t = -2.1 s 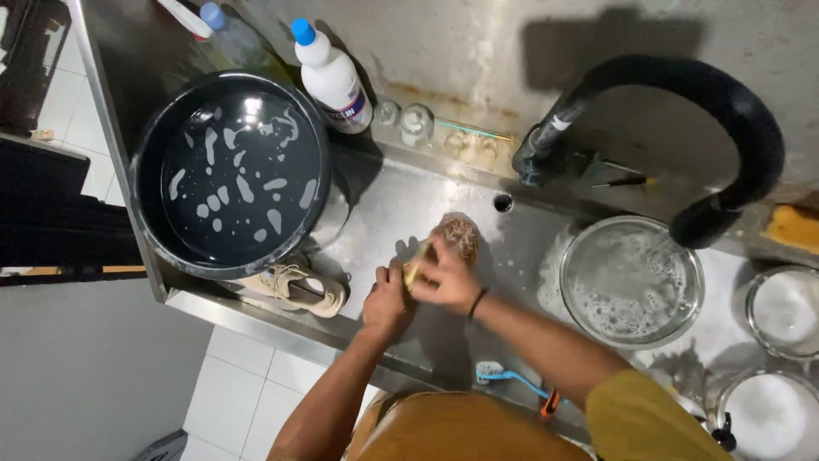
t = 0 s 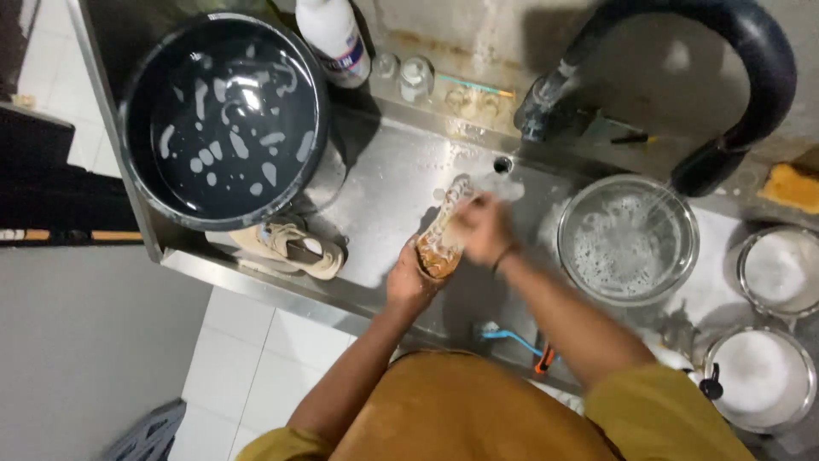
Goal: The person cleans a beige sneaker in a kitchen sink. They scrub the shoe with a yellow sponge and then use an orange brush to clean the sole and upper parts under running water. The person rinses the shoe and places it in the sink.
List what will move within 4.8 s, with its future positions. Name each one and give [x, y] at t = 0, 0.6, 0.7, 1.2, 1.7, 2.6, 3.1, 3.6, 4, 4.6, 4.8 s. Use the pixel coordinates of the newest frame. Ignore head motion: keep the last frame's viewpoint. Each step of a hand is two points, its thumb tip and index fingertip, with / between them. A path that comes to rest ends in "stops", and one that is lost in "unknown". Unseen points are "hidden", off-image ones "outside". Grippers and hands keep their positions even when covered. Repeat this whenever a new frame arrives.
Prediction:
beige sneaker with brown sole: [444, 233] [428, 243] [425, 239] [432, 230] [425, 224] [401, 249] [412, 241] [413, 236] [421, 232] [405, 245] [401, 245]
yellow sponge brush with dark back: [461, 220] [444, 224] [436, 226] [447, 224] [450, 226] [407, 236] [462, 209] [466, 215] [609, 243] [455, 219] [439, 220]
left hand: [448, 268]/[414, 236] [438, 270]/[416, 214] [430, 268]/[414, 210] [442, 257]/[430, 209] [426, 253]/[408, 201] [372, 270]/[379, 221] [359, 268]/[355, 239] [365, 257]/[360, 232] [440, 253]/[429, 200] [406, 276]/[403, 222] [402, 278]/[413, 229]
right hand: [451, 223]/[461, 204] [449, 230]/[453, 207] [433, 239]/[437, 215] [452, 219]/[454, 208] [454, 232]/[461, 217] [430, 223]/[430, 222] [444, 212]/[453, 204] [459, 218]/[467, 214] [604, 234]/[610, 245] [445, 226]/[457, 218] [432, 236]/[438, 221]

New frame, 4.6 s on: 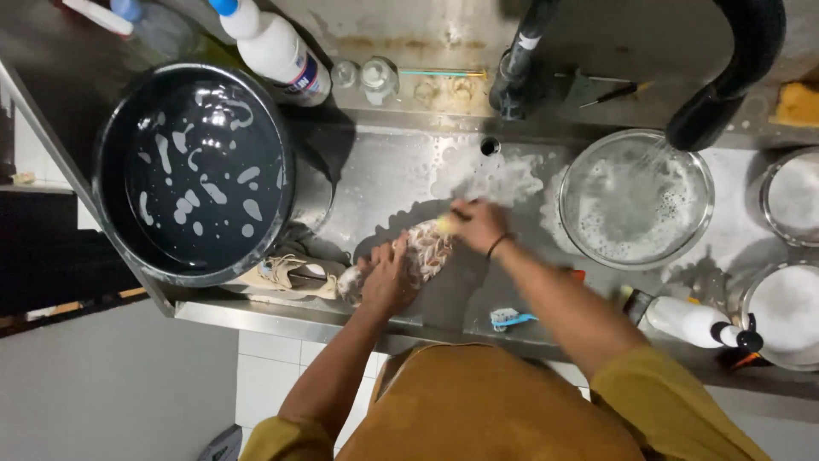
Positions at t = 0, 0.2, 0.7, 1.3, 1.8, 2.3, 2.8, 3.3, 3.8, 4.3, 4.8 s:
beige sneaker with brown sole: [407, 257] [403, 257] [418, 254] [437, 253] [432, 264] [423, 263] [421, 276] [456, 242] [444, 253] [465, 249] [464, 243]
yellow sponge brush with dark back: [452, 220] [436, 225] [477, 213] [604, 200] [495, 222] [452, 232] [624, 216] [473, 252] [490, 262] [499, 250] [490, 241]
left hand: [415, 287]/[400, 236] [411, 290]/[411, 239] [427, 288]/[395, 247] [461, 253]/[411, 212] [445, 256]/[415, 214] [440, 269]/[407, 223] [424, 256]/[416, 232] [434, 232]/[438, 212] [418, 226]/[417, 227] [445, 230]/[454, 210] [432, 218]/[451, 209]
right hand: [443, 231]/[453, 219] [433, 242]/[435, 226] [478, 215]/[485, 207] [578, 198]/[603, 187] [470, 232]/[480, 221] [440, 240]/[455, 227] [589, 234]/[615, 208] [483, 252]/[487, 237] [485, 253]/[487, 245] [490, 246]/[496, 233] [483, 242]/[489, 226]

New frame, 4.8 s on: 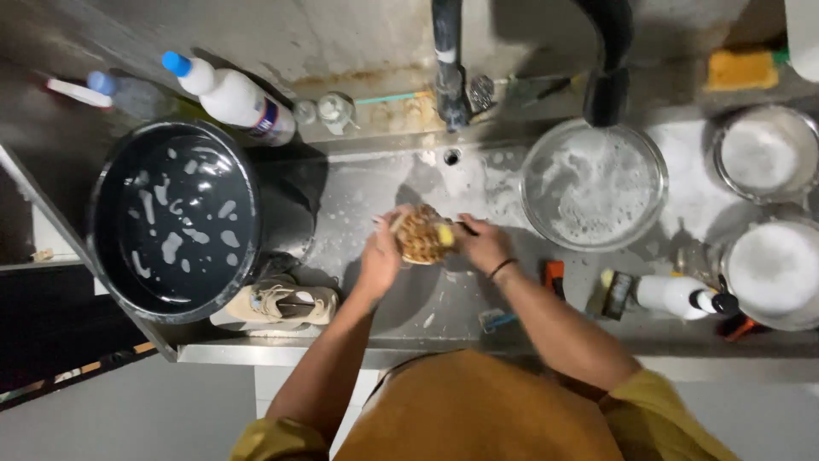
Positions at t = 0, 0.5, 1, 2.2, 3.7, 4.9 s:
beige sneaker with brown sole: [420, 234] [418, 232] [391, 248] [391, 257] [393, 265] [394, 273]
yellow sponge brush with dark back: [454, 232] [431, 210] [409, 231] [455, 220] [456, 232] [424, 259]
left hand: [382, 214]/[406, 205] [443, 248]/[414, 205] [413, 265]/[381, 236] [371, 278]/[349, 270] [366, 304]/[356, 282] [418, 300]/[399, 250]
right hand: [447, 233]/[451, 218] [436, 210]/[439, 203] [413, 234]/[417, 212] [437, 225]/[446, 215] [437, 241]/[442, 234] [426, 267]/[428, 246]

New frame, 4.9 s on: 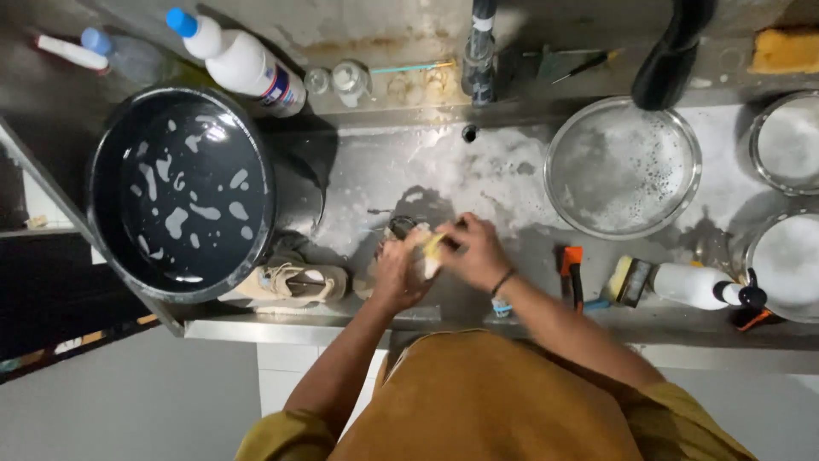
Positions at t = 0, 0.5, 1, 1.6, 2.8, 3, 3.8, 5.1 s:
beige sneaker with brown sole: [409, 256] [460, 232] [473, 245] [428, 235] [410, 239] [420, 230] [443, 222] [434, 224]
yellow sponge brush with dark back: [442, 243] [554, 188] [532, 207] [546, 199] [512, 182] [616, 174] [492, 191] [442, 246]
left hand: [433, 285]/[416, 233] [467, 263]/[445, 204] [477, 271]/[464, 210] [437, 264]/[406, 201] [394, 291]/[378, 256] [413, 280]/[387, 250] [428, 269]/[419, 229] [434, 270]/[412, 230]
right hand: [443, 251]/[446, 229] [559, 192]/[576, 183] [493, 218]/[508, 203] [543, 197]/[552, 181] [501, 198]/[513, 184] [585, 175]/[622, 157] [443, 261]/[451, 236] [440, 239]/[447, 233]

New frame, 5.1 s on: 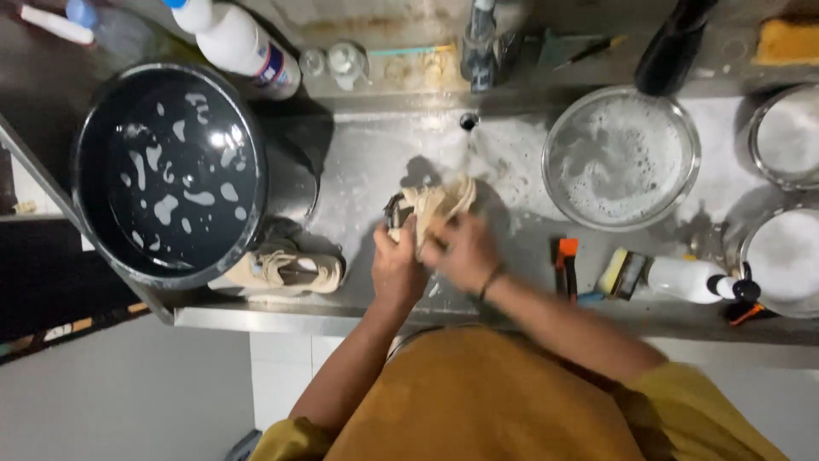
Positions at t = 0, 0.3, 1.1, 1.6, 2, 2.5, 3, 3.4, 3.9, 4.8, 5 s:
beige sneaker with brown sole: [430, 211] [428, 206] [399, 242] [393, 224] [404, 227] [399, 233] [412, 219] [442, 233] [411, 221] [383, 227] [378, 233]
yellow sponge brush with dark back: [438, 233] [432, 232] [432, 215] [480, 164] [527, 172] [487, 205] [589, 256] [600, 238] stops
black flexible faucet spout: [690, 13] [690, 13] [690, 13] [690, 13] [690, 13] [690, 13] [690, 13] [690, 13] outside [435, 108] [435, 108]
left hand: [429, 258]/[407, 217] [429, 255]/[403, 213] [400, 279]/[374, 243] [389, 271]/[361, 234] [445, 226]/[434, 203] [428, 247]/[419, 223] [406, 189]/[381, 174] [462, 213]/[461, 180] [423, 210]/[434, 185] [415, 246]/[414, 196] [397, 239]/[407, 205]
right hand: [436, 227]/[442, 220] [421, 240]/[428, 219] [425, 213]/[426, 199] [480, 175]/[487, 174] [528, 168]/[535, 163] [457, 212]/[475, 211] [574, 263]/[597, 247] [611, 257]/[605, 240] [638, 76]/outside [600, 187]/[601, 173] [615, 87]/[605, 68]

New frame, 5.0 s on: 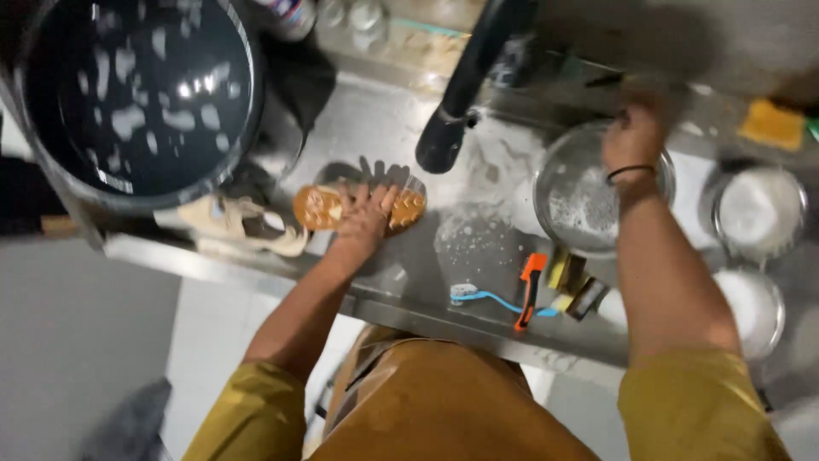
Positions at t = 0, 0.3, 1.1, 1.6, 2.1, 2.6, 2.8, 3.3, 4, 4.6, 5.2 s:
thin black and yellow screwdriver: [603, 81] [548, 116] [421, 196] [432, 193] [423, 197] [432, 197] [431, 195] [422, 196] [425, 196] [430, 199] [433, 202]
left hand: [378, 218]/[396, 186] [371, 234]/[394, 184] [380, 224]/[396, 177] [380, 222]/[390, 182] [382, 217]/[390, 182] [385, 223]/[390, 180] [386, 224]/[392, 180] stops
right hand: [617, 122]/[612, 102] [617, 89]/[614, 79] [430, 204]/[424, 196] [437, 204]/[431, 199] [433, 204]/[425, 199] [439, 201]/[432, 197] [435, 199]/[430, 197] [431, 201]/[425, 201] [433, 199]/[443, 208] [431, 200]/[442, 208] [434, 202]/[426, 198]

